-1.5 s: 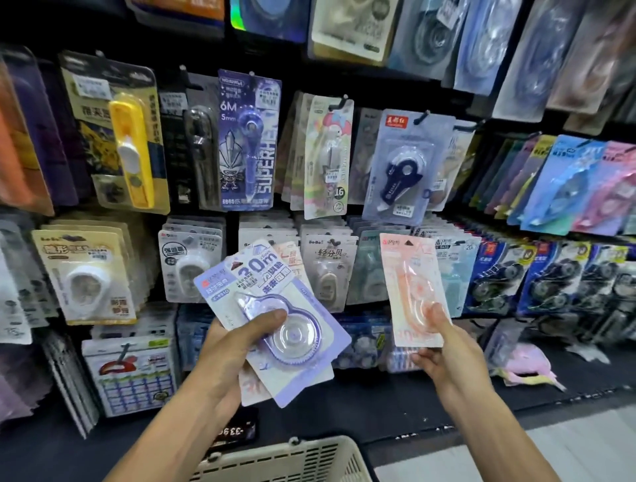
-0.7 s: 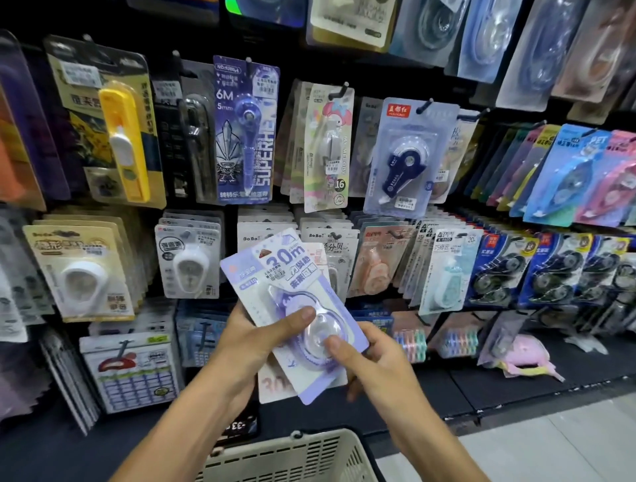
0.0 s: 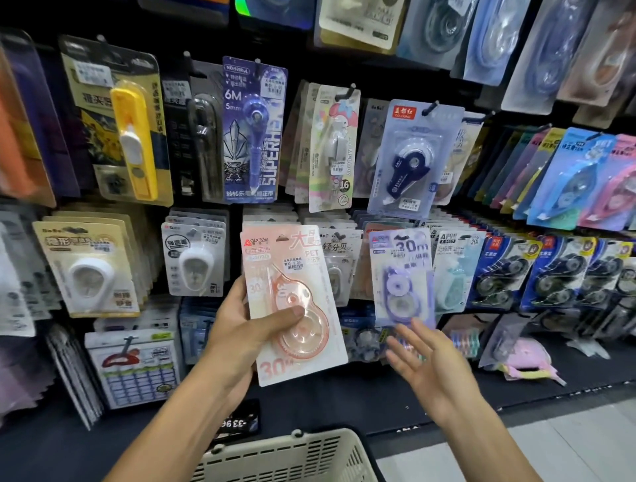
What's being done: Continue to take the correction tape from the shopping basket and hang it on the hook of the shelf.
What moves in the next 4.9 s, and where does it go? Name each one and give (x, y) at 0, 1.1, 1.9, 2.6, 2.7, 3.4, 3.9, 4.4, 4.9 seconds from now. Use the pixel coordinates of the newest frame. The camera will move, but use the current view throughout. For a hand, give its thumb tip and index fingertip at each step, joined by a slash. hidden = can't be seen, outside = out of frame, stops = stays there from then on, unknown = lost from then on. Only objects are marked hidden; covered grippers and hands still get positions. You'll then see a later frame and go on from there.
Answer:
purple 30m correction tape pack: (401, 277) (368, 266) hidden hidden hidden hidden hidden hidden hidden
pink correction tape pack: (292, 302) (413, 286) (367, 272) hidden hidden hidden hidden hidden hidden
pink correction tape pack: (288, 306) (272, 283) (403, 286) (391, 273) (385, 267) (380, 258) stops
left hand: (301, 321)/(281, 275) (267, 295)/(261, 268) (279, 304)/(273, 262) (282, 322)/(275, 266) (282, 324)/(277, 269) outside outside outside outside
right hand: (405, 318)/(410, 316) (428, 311)/(425, 322) (422, 309)/(417, 310) (386, 306)/(385, 271) (383, 301)/(369, 255) outside outside outside outside

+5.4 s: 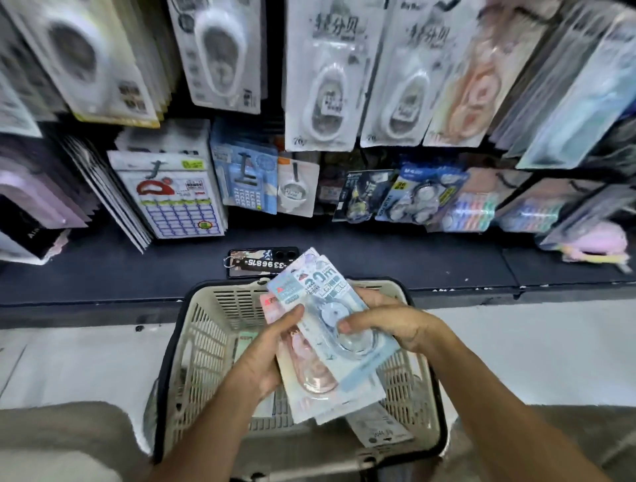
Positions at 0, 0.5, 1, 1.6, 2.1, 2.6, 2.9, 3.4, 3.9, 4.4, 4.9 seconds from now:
blue 30m correction tape pack: (333, 318) (532, 202) outside outside outside hidden hidden hidden hidden hidden hidden
pink correction tape pack: (310, 358) (436, 256) (472, 45) (481, 19) (425, 17) outside (527, 12) (591, 73) outside outside hidden
pink correction tape pack: (333, 376) (388, 307) (350, 200) (358, 205) (337, 203) (341, 201) (341, 175) (320, 138) (369, 158) (503, 136) (472, 120)
purple 30m correction tape pack: (295, 335) (409, 227) (474, 13) (473, 7) (551, 101) outside outside outside outside hidden hidden
left hand: (308, 306)/(323, 305) (447, 253)/(411, 219) (449, 146)/(409, 78) (433, 143)/(404, 89) (391, 113)/(374, 89) (428, 127)/(387, 87) (418, 102)/(388, 71) (363, 67)/(347, 47) (391, 85)/(400, 58) (363, 124)/(366, 50) (325, 259)/(327, 237)
right hand: (335, 332)/(325, 309) (437, 222)/(422, 229) (574, 88)/(574, 76) (509, 108)/(507, 110) (580, 117)/(568, 140) (502, 94)/(494, 99) (487, 108)/(477, 120) (589, 116)/(595, 117) (419, 143)/(415, 131) (573, 123)/(597, 108) (388, 279)/(387, 272)

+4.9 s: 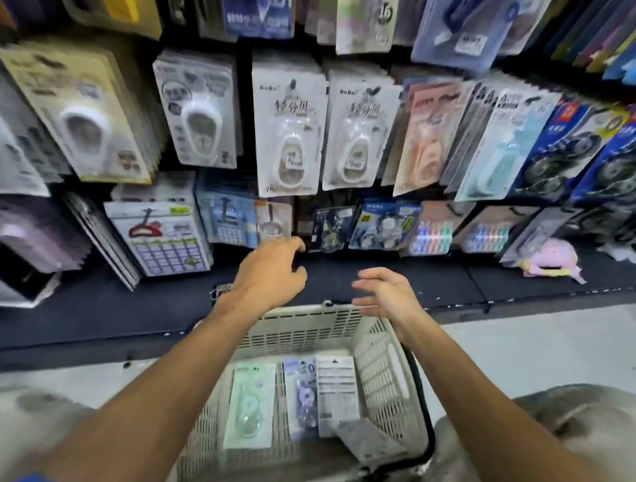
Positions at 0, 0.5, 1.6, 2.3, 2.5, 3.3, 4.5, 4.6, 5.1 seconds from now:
white correction tape pack: (370, 442) (359, 445) (306, 393) (312, 384) (312, 379) (319, 355) (428, 104) (405, 104) (393, 94)
green correction tape pack with white back: (337, 395) (337, 395) (315, 408) (316, 401) (320, 403) (323, 383) (226, 172) (241, 156) (259, 144)
purple correction tape pack: (301, 398) (301, 398) (305, 387) hidden hidden (309, 349) (247, 131) (247, 124) (246, 123)
green correction tape pack: (249, 405) (255, 390) (274, 401) (275, 401) (280, 400) (286, 354) (170, 125) (175, 114) (184, 108)
left hand: (300, 282)/(301, 263) (261, 417)/(250, 397) (281, 404)/(272, 397) (280, 411)/(277, 398) (285, 411)/(285, 398) (315, 386)/(303, 362) (238, 227)/(239, 163) (261, 220)/(242, 151) (282, 210)/(245, 145)
right hand: (359, 298)/(357, 291) (340, 440)/(348, 426) (300, 397)/(309, 387) (304, 382)/(317, 381) (308, 380)/(313, 377) (339, 342)/(332, 343) (436, 142)/(425, 157) (405, 154)/(403, 167) (388, 153)/(386, 166)

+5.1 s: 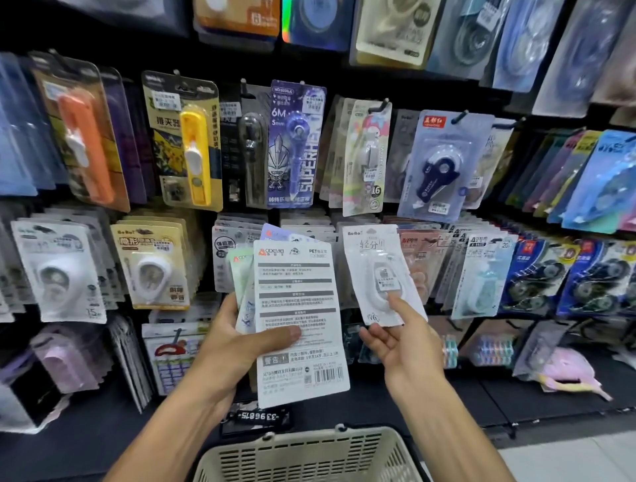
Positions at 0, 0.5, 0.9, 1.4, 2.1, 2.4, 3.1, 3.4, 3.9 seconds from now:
green correction tape pack with white back: (299, 322) (302, 321) (299, 318) (355, 284) (458, 285) (426, 278) (426, 278) hidden hidden
purple correction tape pack: (280, 285) (276, 285) (272, 283) (303, 289) (322, 286) (325, 288) (442, 286) (420, 274) (445, 257)
green correction tape pack: (258, 308) (256, 312) (257, 308) (291, 313) (307, 312) (307, 313) (306, 297) (324, 303) (398, 284)
left hand: (306, 352)/(276, 295) (302, 342)/(271, 290) (307, 336)/(268, 289) (316, 314)/(300, 285) (332, 326)/(312, 289) (331, 324)/(311, 287) (306, 307)/(302, 279) (324, 314)/(320, 288) (357, 301)/(348, 276)
right hand: (384, 296)/(384, 305) (389, 296)/(386, 310) (342, 313)/(364, 297) (338, 348)/(329, 293) (463, 327)/(456, 321) (448, 313)/(471, 306) (452, 303)/(454, 281) (427, 290)/(428, 270) (404, 306)/(419, 273)

